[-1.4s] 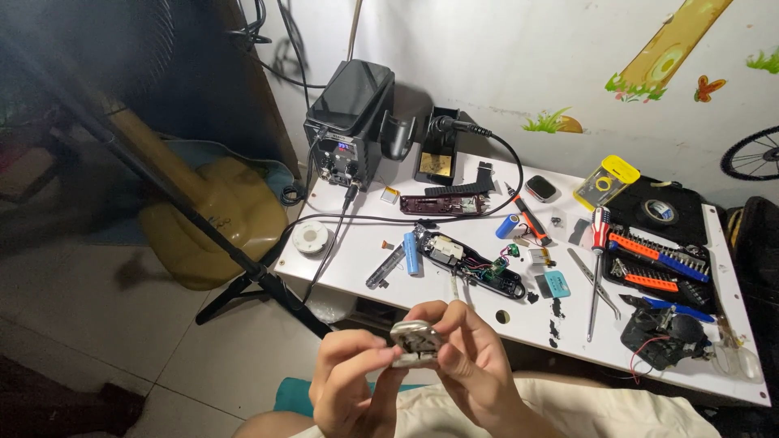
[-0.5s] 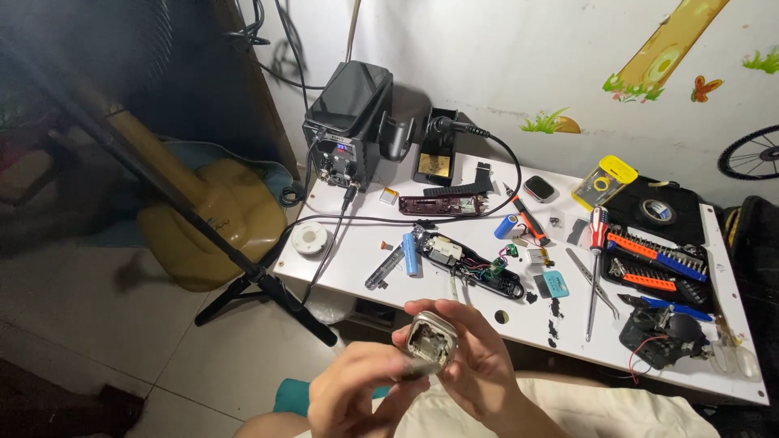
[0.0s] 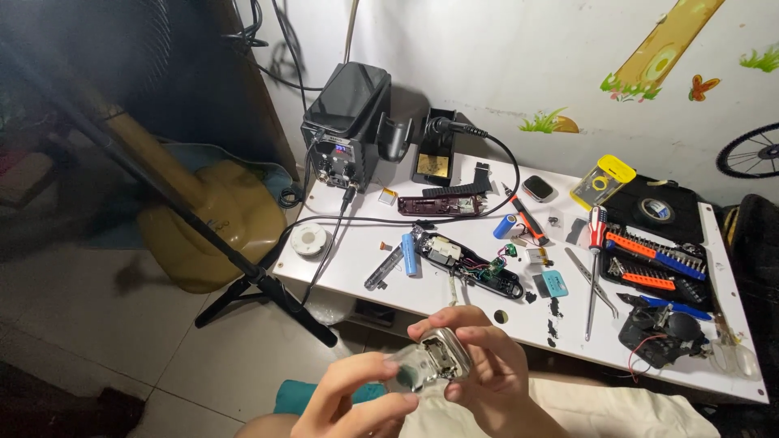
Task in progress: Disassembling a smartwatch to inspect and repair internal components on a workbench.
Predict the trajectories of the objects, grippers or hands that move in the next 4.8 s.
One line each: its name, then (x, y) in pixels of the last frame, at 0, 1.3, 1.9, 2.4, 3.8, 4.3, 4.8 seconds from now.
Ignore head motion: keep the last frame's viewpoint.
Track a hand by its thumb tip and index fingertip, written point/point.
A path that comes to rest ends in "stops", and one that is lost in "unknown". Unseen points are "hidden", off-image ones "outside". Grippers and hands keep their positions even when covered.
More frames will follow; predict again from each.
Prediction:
silver smartwatch body: (443, 356) (441, 356) (427, 396) (434, 412) (435, 407) (431, 403) (423, 383)
left hand: (406, 404)/(416, 396) (432, 401)/(426, 374) (405, 388)/(392, 347) (417, 401)/(422, 364) (421, 399)/(422, 392) (411, 392)/(418, 384) (398, 389)/(402, 368)
right hand: (452, 389)/(458, 335) (441, 388)/(453, 335) (459, 405)/(412, 364) (469, 412)/(420, 389) (469, 418)/(420, 378) (462, 421)/(415, 372) (457, 402)/(411, 351)

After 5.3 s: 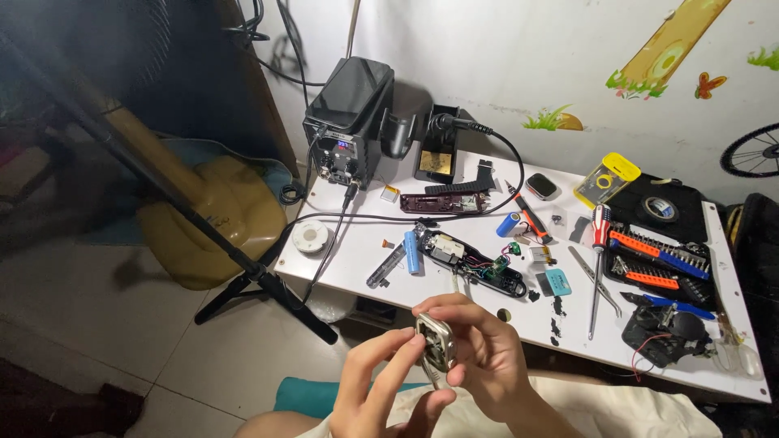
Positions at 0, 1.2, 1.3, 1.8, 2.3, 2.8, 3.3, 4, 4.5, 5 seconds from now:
silver smartwatch body: (435, 344) (434, 375) (434, 376) (424, 354) (426, 347) (422, 343) (434, 346) (439, 355) (418, 357) (397, 356)
left hand: (450, 382)/(421, 339) (452, 412)/(427, 351) (452, 412)/(426, 351) (440, 399)/(414, 328) (410, 361)/(415, 333) (406, 349)/(410, 355) (422, 365)/(425, 375) (411, 358)/(428, 323) (402, 353)/(436, 312) (419, 347)/(432, 318)
right hand: (456, 374)/(433, 318) (464, 404)/(433, 348) (465, 404)/(431, 347) (440, 373)/(422, 328) (434, 360)/(428, 327) (434, 352)/(421, 324) (448, 357)/(438, 322) (422, 375)/(444, 351) (420, 380)/(430, 338) (404, 364)/(411, 330)

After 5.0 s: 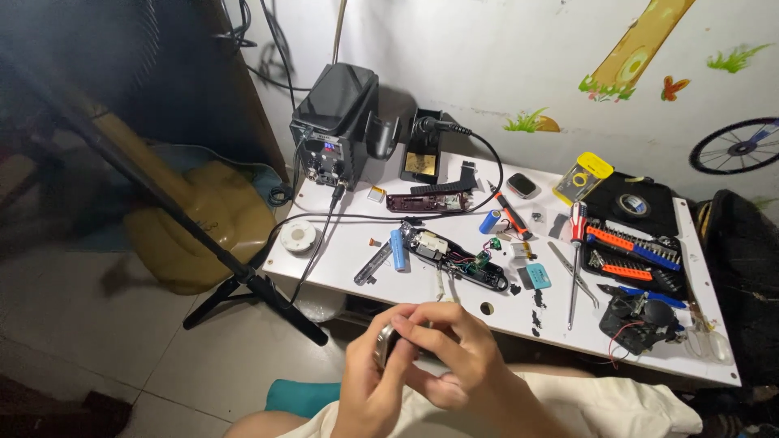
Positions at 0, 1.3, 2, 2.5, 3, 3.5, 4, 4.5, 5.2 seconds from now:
silver smartwatch body: (386, 347) (399, 318) (407, 319) (411, 313) (413, 345) (417, 389) (426, 392) (449, 404) (445, 404)
left hand: (407, 337)/(419, 310) (406, 339)/(391, 295) (416, 345)/(413, 320) (411, 368)/(407, 319) (397, 357)/(394, 354) (417, 394)/(441, 354) (432, 394)/(449, 364) (467, 380)/(472, 392) (468, 373)/(473, 386)
right hand: (393, 354)/(399, 321) (411, 324)/(398, 290) (415, 317)/(407, 297) (415, 324)/(417, 305) (433, 349)/(429, 344) (452, 392)/(448, 385) (462, 400)/(455, 393) (476, 401)/(473, 395) (477, 380)/(479, 395)

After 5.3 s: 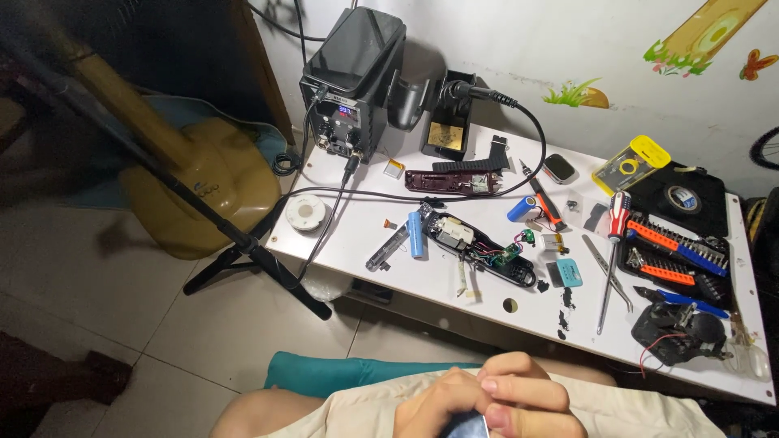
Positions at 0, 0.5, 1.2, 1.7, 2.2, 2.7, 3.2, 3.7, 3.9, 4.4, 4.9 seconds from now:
left hand: (500, 412)/(502, 413) (507, 409)/(504, 419) (499, 408)/(497, 423) (501, 414)/(493, 421) (490, 414)/(491, 413) (479, 415)/(476, 409) (500, 407)/(480, 435) (491, 402)/(488, 391) (478, 406)/(478, 404) (458, 422)/(467, 396) (453, 422)/(459, 407)
right hand: (494, 399)/(501, 411) (493, 410)/(497, 418) (490, 403)/(494, 424) (498, 401)/(504, 420) (484, 400)/(489, 426) (504, 403)/(502, 421) (506, 417)/(497, 428) (519, 422)/(511, 423) outside/(513, 422) outside/(512, 424) (513, 433)/(486, 408)

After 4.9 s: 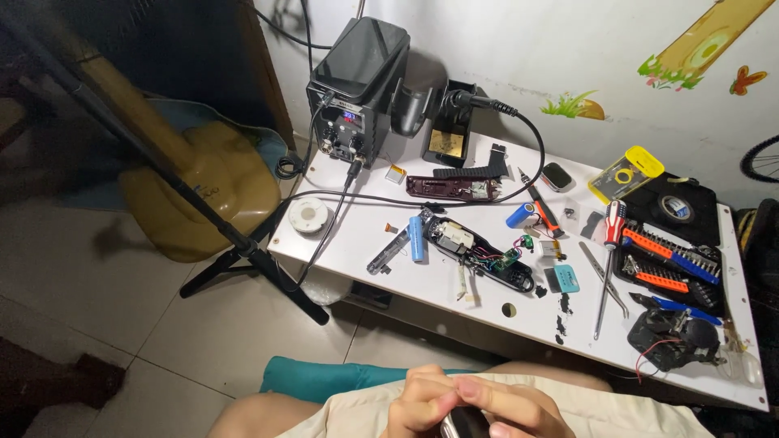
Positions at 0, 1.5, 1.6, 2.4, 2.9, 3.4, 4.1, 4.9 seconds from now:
silver smartwatch body: (464, 425) (473, 432) (470, 433) outside (458, 402) (460, 425) (426, 415) (428, 424)
left hand: (450, 418)/(456, 405) (455, 421)/(442, 435) (453, 420)/(442, 433) outside/(476, 431) (449, 417)/(453, 369) outside/(476, 392) (421, 430)/(429, 385) outside/(430, 401)
right hand: (509, 432)/(482, 406) (465, 408)/(471, 398) (458, 412)/(469, 398) outside/(501, 422) (503, 423)/(487, 404) (479, 436)/(478, 428) (422, 407)/(414, 382) (419, 412)/(408, 397)

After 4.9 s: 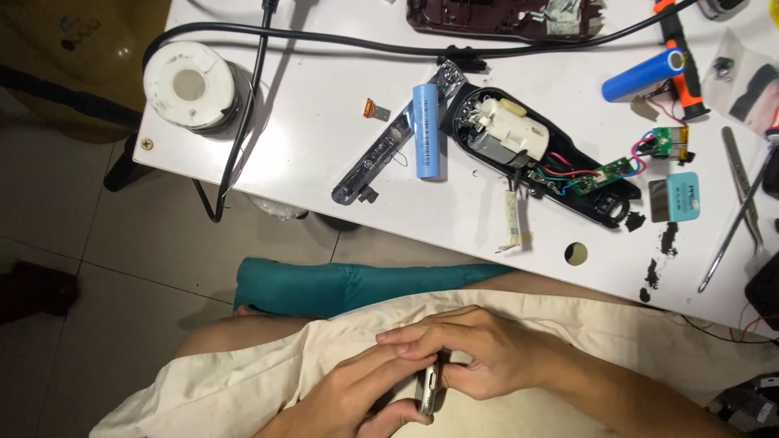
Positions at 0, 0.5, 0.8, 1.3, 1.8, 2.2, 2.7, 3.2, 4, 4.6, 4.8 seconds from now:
silver smartwatch body: (430, 387) (426, 393) (427, 391) (427, 392) (436, 412) (443, 417) (446, 420) (442, 418) (435, 415) (455, 311) (439, 294)
teal pry tool with metal blade: (676, 197) (676, 197) (676, 197) (676, 197) (676, 197) (676, 197) (676, 197) (676, 197) (676, 197) (654, 181) (676, 196)
left hand: (424, 411)/(434, 358) (427, 419)/(433, 366) (428, 419)/(437, 363) (431, 420)/(437, 364) outside/(433, 386) (409, 435)/(435, 409) (398, 421)/(442, 417) outside/(438, 413) (387, 426)/(404, 414) (455, 342)/(447, 284) (447, 315)/(441, 255)
right hand: (419, 362)/(404, 355) (421, 369)/(413, 366) (425, 369)/(417, 366) (430, 369)/(420, 364) (421, 401)/(411, 380) (422, 410)/(410, 388) (425, 420)/(412, 400) (438, 422)/(416, 410) (479, 437)/(453, 405) (644, 195)/(675, 161) (661, 204)/(699, 188)

